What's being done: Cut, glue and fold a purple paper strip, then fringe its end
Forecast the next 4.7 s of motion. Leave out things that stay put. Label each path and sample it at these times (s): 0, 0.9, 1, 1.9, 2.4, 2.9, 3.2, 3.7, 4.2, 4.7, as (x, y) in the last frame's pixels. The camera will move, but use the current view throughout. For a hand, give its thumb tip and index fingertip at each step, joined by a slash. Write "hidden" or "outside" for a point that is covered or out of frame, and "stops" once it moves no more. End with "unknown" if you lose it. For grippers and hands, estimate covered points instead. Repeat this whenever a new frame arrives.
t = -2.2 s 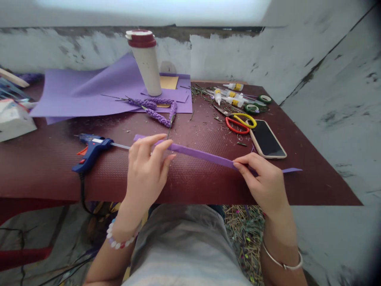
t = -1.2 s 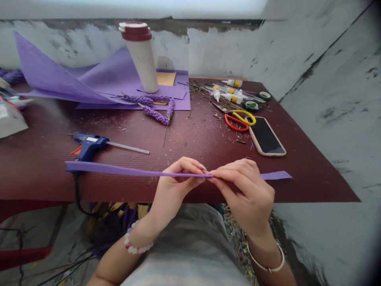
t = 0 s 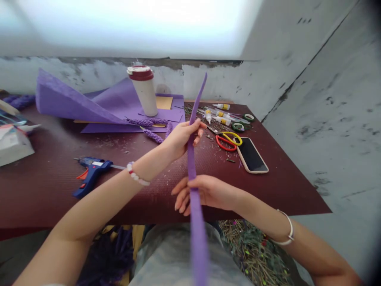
purple paper strip: (192, 171) (184, 181) (182, 184) (186, 223) (185, 238) (184, 243) (183, 237) (181, 244) (182, 244) (178, 247)
scissors with red and yellow handles: (221, 137) (221, 137) (221, 137) (221, 137) (221, 137) (221, 137) (221, 137) (222, 135) (227, 132) (227, 175)
left hand: (201, 119)/(205, 127) (196, 135)/(198, 136) (195, 136)/(200, 136) (197, 165)/(201, 169) (213, 185)/(207, 186) (208, 184)/(201, 187) (199, 175)/(203, 180) (204, 181)/(203, 181) (202, 179)/(201, 178) (198, 178)/(198, 182)

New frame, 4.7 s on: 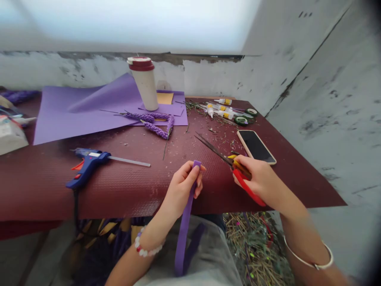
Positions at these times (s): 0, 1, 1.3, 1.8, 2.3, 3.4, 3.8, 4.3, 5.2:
purple paper strip: (182, 240) (189, 242) (203, 242) (200, 244) (198, 243) (196, 240) (197, 241) stops
scissors with red and yellow handles: (233, 164) (228, 166) (228, 165) (233, 168) (231, 176) (248, 166) (241, 165) (249, 162) (265, 171)
left hand: (203, 165)/(203, 171) (210, 179)/(213, 178) (203, 175)/(206, 179) (203, 181)/(213, 175) (206, 188)/(213, 177) (205, 175)/(210, 173) (216, 177)/(201, 192) (208, 170)/(214, 175) (199, 165)/(198, 176)
right hand: (232, 174)/(237, 175) (226, 187)/(218, 198) (225, 186)/(212, 195) (221, 191)/(224, 204) (213, 203)/(219, 201) (224, 187)/(219, 171) (209, 177)/(213, 165) (220, 168)/(219, 165) (239, 176)/(243, 172)

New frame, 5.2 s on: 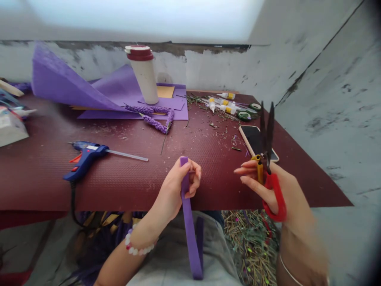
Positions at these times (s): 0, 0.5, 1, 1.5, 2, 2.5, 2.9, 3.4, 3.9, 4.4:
scissors with red and yellow handles: (267, 168) (218, 151) (218, 149) (218, 149) (218, 149) (218, 149) (216, 148) (226, 147) (227, 177) (226, 183)
smartphone in a light case: (257, 141) (257, 141) (256, 142) (251, 134) stops
left hand: (197, 161)/(196, 172) (203, 163)/(203, 171) (207, 167)/(206, 176) (208, 167)/(206, 177) (207, 167)/(205, 177) (203, 165)/(204, 175) (200, 163)/(204, 169) (199, 163)/(201, 171) (197, 167)/(194, 178) (196, 174)/(198, 187)
right hand: (238, 173)/(244, 169) (222, 161)/(224, 154) (243, 145)/(267, 139) (238, 135)/(261, 129) (238, 135)/(260, 129) (241, 130)/(261, 120) (221, 154)/(226, 149) (225, 157)/(232, 157) (237, 184)/(240, 188) (232, 192)/(233, 191)

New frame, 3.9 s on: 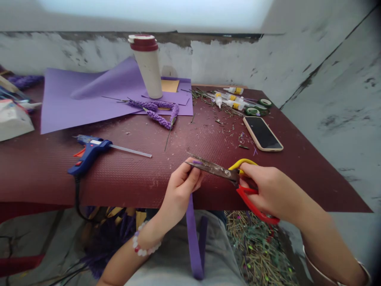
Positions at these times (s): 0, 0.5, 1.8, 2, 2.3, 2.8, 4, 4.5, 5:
purple paper strip: (192, 242) (191, 242) (192, 244) (192, 244) (192, 244) (192, 244) (192, 247) (197, 250) (194, 244)
scissors with red and yellow handles: (236, 178) (235, 184) (239, 190) (240, 190) (240, 189) (239, 189) (226, 143) stops
left hand: (203, 166)/(200, 177) (202, 173)/(203, 187) (207, 177)/(213, 190) (207, 177)/(212, 190) (208, 177)/(212, 190) (209, 173)/(210, 186) (206, 167)/(206, 177) (208, 167)/(206, 177) (203, 163)/(204, 173)
right hand: (244, 184)/(248, 188) (239, 192)/(240, 191) (250, 195)/(251, 203) (251, 196)/(253, 204) (251, 192)/(250, 201) (245, 192)/(247, 197) (239, 123)/(271, 117) (242, 120)/(271, 113) (231, 149)/(230, 142)

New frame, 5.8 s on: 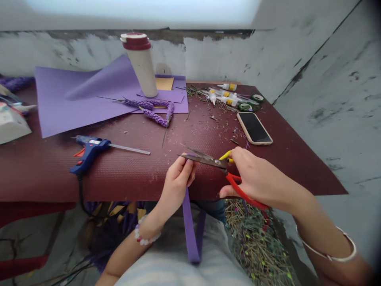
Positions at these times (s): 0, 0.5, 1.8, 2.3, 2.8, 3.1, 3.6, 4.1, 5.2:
purple paper strip: (189, 230) (182, 221) (177, 218) (177, 218) (177, 220) (178, 222) (179, 222) (174, 222) (178, 220)
scissors with red and yellow handles: (226, 167) (219, 165) (228, 169) (228, 171) (231, 175) (229, 170) (228, 169) (224, 166) (223, 168)
left hand: (197, 156)/(194, 169) (194, 160)/(190, 170) (206, 161)/(205, 179) (204, 163)/(200, 185) (206, 165)/(204, 185) (206, 161)/(214, 174) (206, 160)/(214, 173) (202, 161)/(200, 175) (203, 164)/(198, 179)
right hand: (213, 187)/(227, 169) (210, 186)/(222, 166) (225, 184)/(240, 183) (235, 180)/(239, 183) (238, 181)/(243, 184) (237, 182)/(243, 184) (235, 180)/(243, 182) (222, 189)/(229, 176) (221, 199)/(224, 173)

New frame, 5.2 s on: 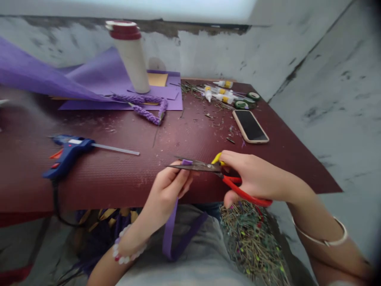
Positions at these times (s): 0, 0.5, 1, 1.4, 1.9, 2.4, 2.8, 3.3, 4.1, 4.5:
scissors with red and yellow handles: (220, 170) (220, 167) (226, 171) (227, 172) (226, 173) (226, 173) (226, 173) (226, 174) (231, 163) (233, 171)
left hand: (198, 165)/(193, 181) (195, 164)/(194, 182) (198, 166)/(208, 183) (199, 164)/(208, 182) (195, 161)/(206, 187) (196, 158)/(204, 186) (195, 159)/(202, 188) (194, 159)/(203, 183) (188, 155)/(199, 170) (190, 158)/(195, 167)
right hand: (218, 204)/(221, 175) (219, 182)/(224, 174) (230, 187)/(238, 186) (230, 187)/(241, 187) (229, 189)/(239, 187) (230, 189)/(238, 188) (232, 186)/(238, 188) (231, 185)/(239, 186) (236, 200)/(228, 174) (228, 196)/(241, 182)

